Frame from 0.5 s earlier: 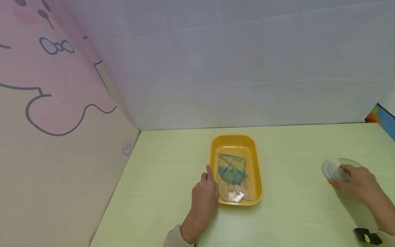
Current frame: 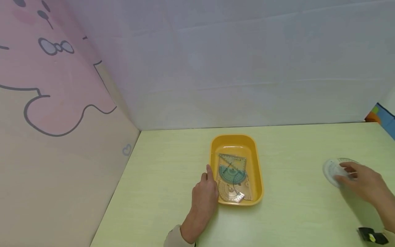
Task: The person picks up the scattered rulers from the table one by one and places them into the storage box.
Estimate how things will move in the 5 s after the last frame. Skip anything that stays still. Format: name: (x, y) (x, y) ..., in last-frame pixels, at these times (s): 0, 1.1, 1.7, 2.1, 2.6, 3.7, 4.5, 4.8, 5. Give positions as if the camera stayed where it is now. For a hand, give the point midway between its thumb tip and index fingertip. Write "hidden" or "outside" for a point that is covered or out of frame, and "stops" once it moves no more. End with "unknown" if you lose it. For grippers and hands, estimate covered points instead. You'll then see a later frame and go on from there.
pale blue translucent protractor: (335, 172) (328, 170) (323, 167) (319, 163) (315, 159) (303, 155) (294, 152) (289, 151) (286, 150)
right hand: (341, 171) (334, 163) (328, 160) (323, 157) (319, 155) (307, 150) (299, 148) (294, 147) (290, 147)

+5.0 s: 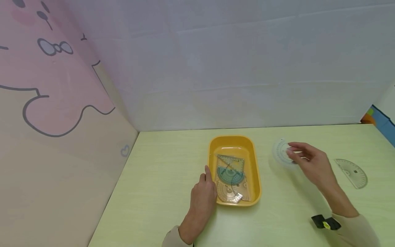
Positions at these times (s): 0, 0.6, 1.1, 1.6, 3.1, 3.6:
pale blue translucent protractor: (283, 151) (275, 150) (267, 150) (260, 149) (241, 149) hidden
right hand: (288, 148) (279, 146) (270, 145) (262, 145) (244, 145) unknown

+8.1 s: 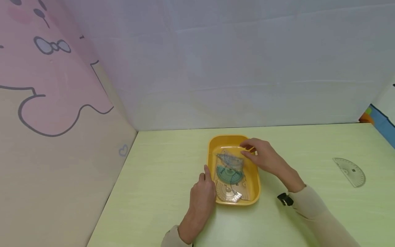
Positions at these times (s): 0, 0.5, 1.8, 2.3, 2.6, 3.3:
right hand: (241, 150) (254, 149) (284, 155) (296, 156) (302, 156) (315, 156)

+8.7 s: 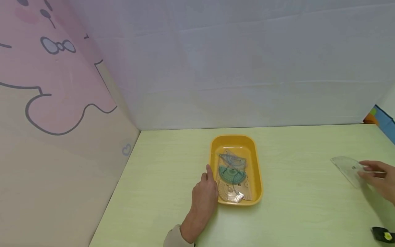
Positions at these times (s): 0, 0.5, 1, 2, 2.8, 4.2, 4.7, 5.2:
clear gray-tinted protractor: (349, 168) (344, 165) (338, 162) (322, 151) (310, 148) (288, 142) (277, 141) (267, 142)
right hand: (362, 165) (358, 163) (352, 160) (331, 152) (320, 148) (299, 144) (287, 143) (276, 144)

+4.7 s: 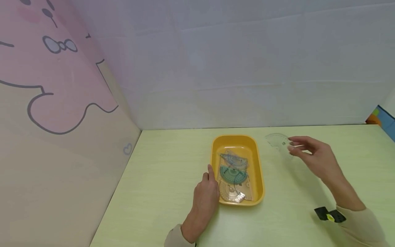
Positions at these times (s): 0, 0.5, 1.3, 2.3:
clear gray-tinted protractor: (279, 141) (268, 142) (255, 143) (242, 143)
right hand: (289, 143) (278, 144) (263, 144) (251, 143)

